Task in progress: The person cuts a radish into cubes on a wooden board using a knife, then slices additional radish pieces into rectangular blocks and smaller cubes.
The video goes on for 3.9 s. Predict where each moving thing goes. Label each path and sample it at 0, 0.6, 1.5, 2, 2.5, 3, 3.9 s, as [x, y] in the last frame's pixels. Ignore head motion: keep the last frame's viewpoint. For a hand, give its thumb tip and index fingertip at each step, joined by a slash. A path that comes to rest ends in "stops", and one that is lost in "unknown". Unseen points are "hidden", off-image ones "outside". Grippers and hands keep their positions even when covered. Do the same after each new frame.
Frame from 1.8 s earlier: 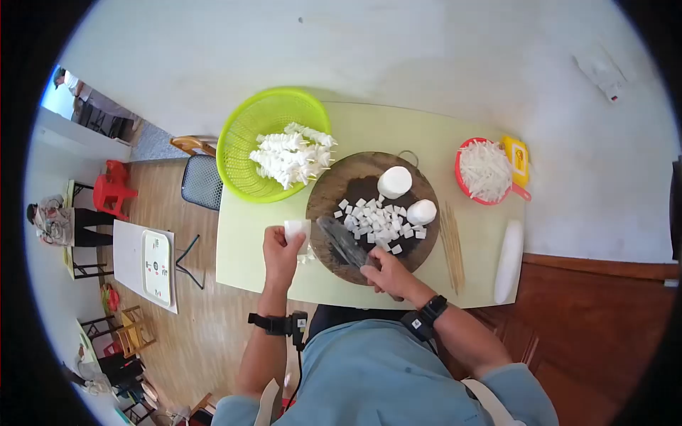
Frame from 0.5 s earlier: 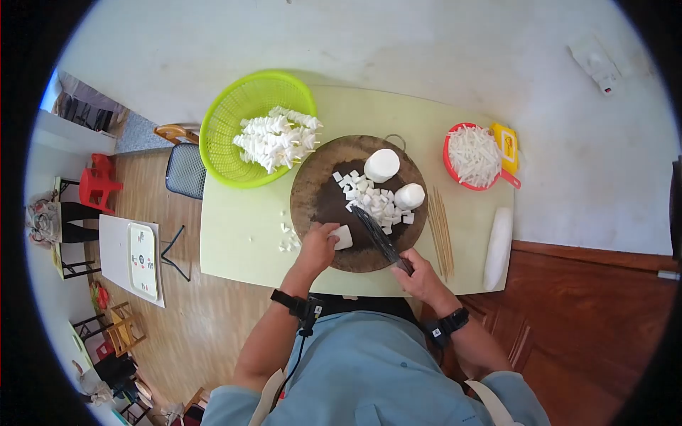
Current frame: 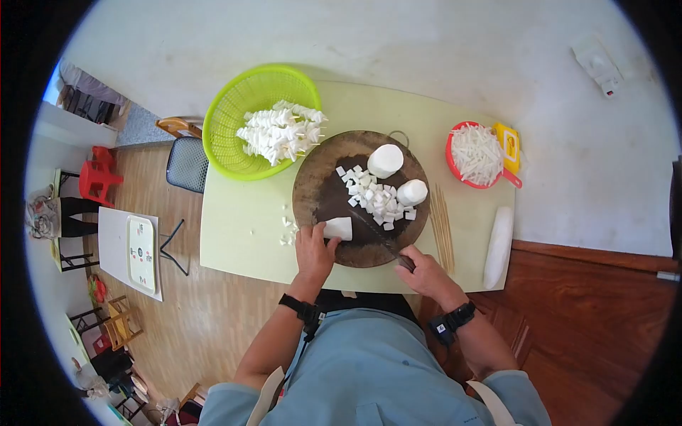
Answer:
cleaver knife: [378, 231] [361, 241] [374, 222] [381, 228] [376, 239] [374, 241] [354, 240]
left hand: [334, 238]/[324, 224] [343, 245]/[336, 233] [389, 238]/[385, 221] [338, 234]/[332, 224] [344, 242]/[340, 231] [352, 243]/[344, 228] [346, 250]/[340, 232]
right hand: [396, 269]/[402, 257] [390, 268]/[393, 256] [400, 261]/[401, 248] [401, 266]/[405, 249] [395, 268]/[398, 252] [396, 271]/[397, 254] [382, 264]/[379, 247]

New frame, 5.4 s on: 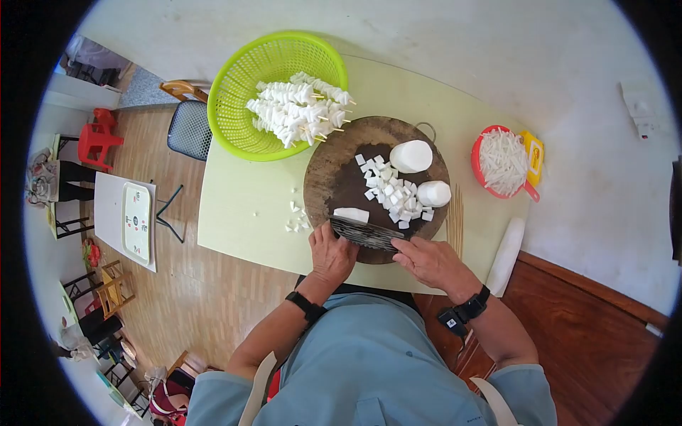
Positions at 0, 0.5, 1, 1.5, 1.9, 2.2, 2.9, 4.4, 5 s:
cleaver knife: [369, 235] [352, 228] [364, 244] [363, 244] [362, 241] [388, 238] [379, 231] [378, 236] [373, 241]
left hand: [356, 244]/[353, 229] [356, 242]/[350, 234] [351, 251]/[348, 240] [354, 251]/[352, 236] [355, 248]/[351, 238] [352, 244]/[346, 223] [357, 235]/[353, 213] [359, 230]/[356, 214] [353, 234]/[355, 224]
right hand: [396, 261]/[398, 244] [382, 248]/[382, 234] [393, 264]/[393, 249] [389, 265]/[391, 251] [389, 262]/[391, 248] [408, 265]/[407, 253] [394, 264]/[392, 256] [397, 271]/[397, 259] [387, 281]/[391, 264]

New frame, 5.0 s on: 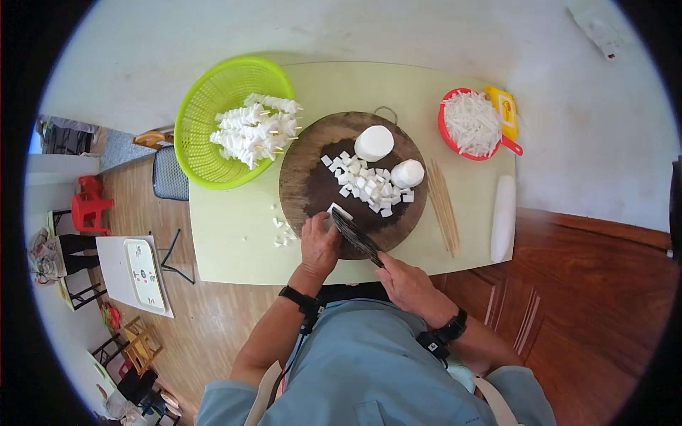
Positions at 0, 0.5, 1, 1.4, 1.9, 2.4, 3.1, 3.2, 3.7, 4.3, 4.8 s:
cleaver knife: [356, 236] [354, 236] [353, 239] [346, 225] [378, 230] [382, 242] [368, 239] [362, 239] [349, 241] [345, 233] [345, 233]
left hand: [339, 234]/[337, 224] [334, 237]/[335, 224] [335, 243]/[336, 225] [339, 239]/[337, 232] [350, 217]/[343, 205] [339, 200]/[331, 196] [269, 219]/[263, 221] [271, 220]/[266, 218] [332, 245]/[333, 228] stops
right hand: [379, 273]/[381, 254] [375, 276]/[378, 254] [368, 279]/[374, 258] [361, 260]/[369, 241] [396, 277]/[397, 258] [399, 284]/[400, 266] [387, 278]/[389, 261] [381, 278]/[384, 261] [367, 279]/[372, 260] [359, 268]/[368, 248] [367, 272]/[371, 253]

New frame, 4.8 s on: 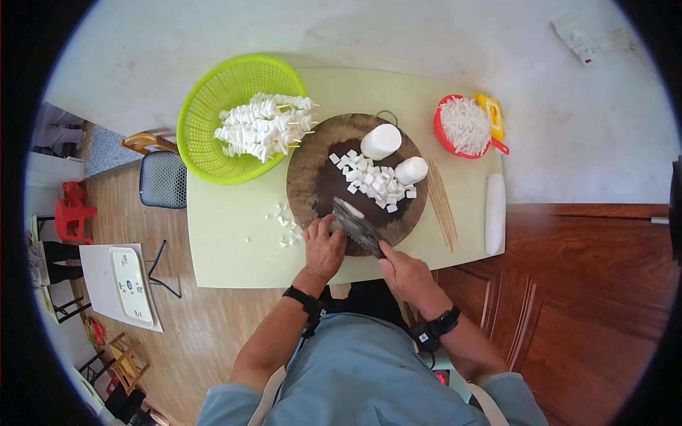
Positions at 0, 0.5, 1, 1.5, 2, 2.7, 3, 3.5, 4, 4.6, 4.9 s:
cleaver knife: [358, 226] [352, 231] [355, 230] [356, 241] [355, 219] [344, 232] [352, 219] [351, 246] [352, 222] [348, 247] [343, 214]
left hand: [343, 238]/[342, 226] [342, 243]/[340, 229] [340, 241]/[342, 226] [338, 247]/[338, 232] [341, 242]/[341, 228] [337, 246]/[339, 231] [339, 244]/[341, 227] [335, 249]/[339, 230] stops
right hand: [382, 262]/[384, 244] [372, 266]/[377, 245] [378, 266]/[380, 248] [376, 277]/[379, 256] [378, 257]/[381, 237] [366, 263]/[370, 244] [378, 257]/[379, 238] [367, 281]/[372, 258] [375, 260]/[378, 239] [366, 281]/[369, 259] [365, 255]/[366, 235]

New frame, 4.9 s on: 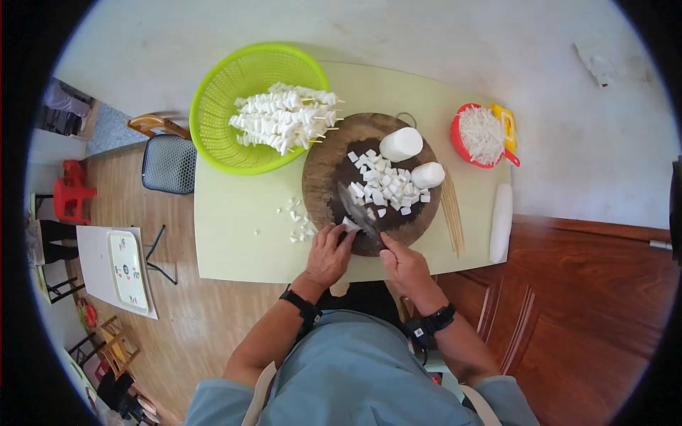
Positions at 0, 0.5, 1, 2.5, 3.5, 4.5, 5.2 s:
cleaver knife: [360, 214] [360, 250] [362, 222] [372, 222] [378, 213] [406, 234] [416, 244]
left hand: [348, 248]/[351, 234] [344, 257]/[345, 241] [344, 251]/[348, 236] [346, 251]/[350, 235] [300, 227]/[294, 218] [396, 227]/[393, 193] [391, 172]/[379, 152]
right hand: [379, 256]/[381, 236] [377, 288]/[382, 264] [381, 261]/[384, 242] [396, 261]/[395, 247] [406, 252]/[404, 238] [419, 265]/[435, 258] [432, 277]/[439, 267]

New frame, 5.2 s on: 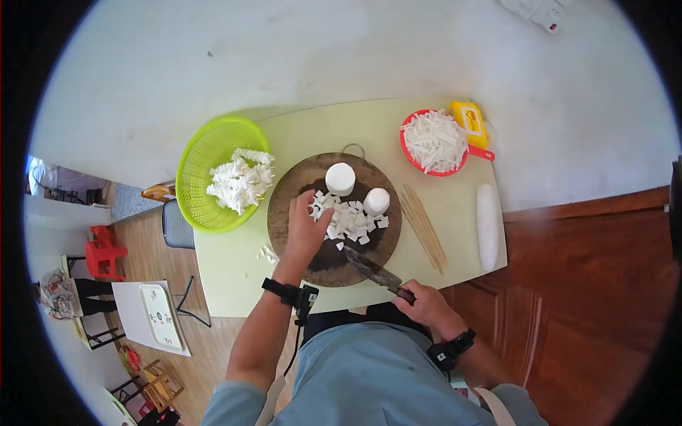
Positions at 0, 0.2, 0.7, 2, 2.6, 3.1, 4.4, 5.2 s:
cleaver knife: [374, 272] [377, 277] [361, 275] [337, 213] [346, 223] [366, 223] [324, 256] [319, 265]
large peeled radish cylinder: [340, 179] [339, 179] [310, 187] [285, 269] [291, 270] [307, 254] stops
pile of radish cubes: [346, 218] [346, 218] [346, 218] [342, 198] [341, 200] [334, 204] [342, 207] [342, 207]
left hand: [329, 210]/[314, 194] [345, 194]/[325, 164] [319, 200]/[290, 173] [294, 277]/[265, 262] [302, 277]/[274, 261] [318, 260]/[295, 233] [299, 256]/[290, 251] [307, 262]/[300, 252]
right hand: [394, 301]/[403, 291] [397, 306]/[404, 294] [384, 298]/[385, 284] [356, 237]/[364, 230] [368, 244]/[374, 238] [381, 251]/[384, 249] [350, 293]/[352, 274] [349, 303]/[352, 287]

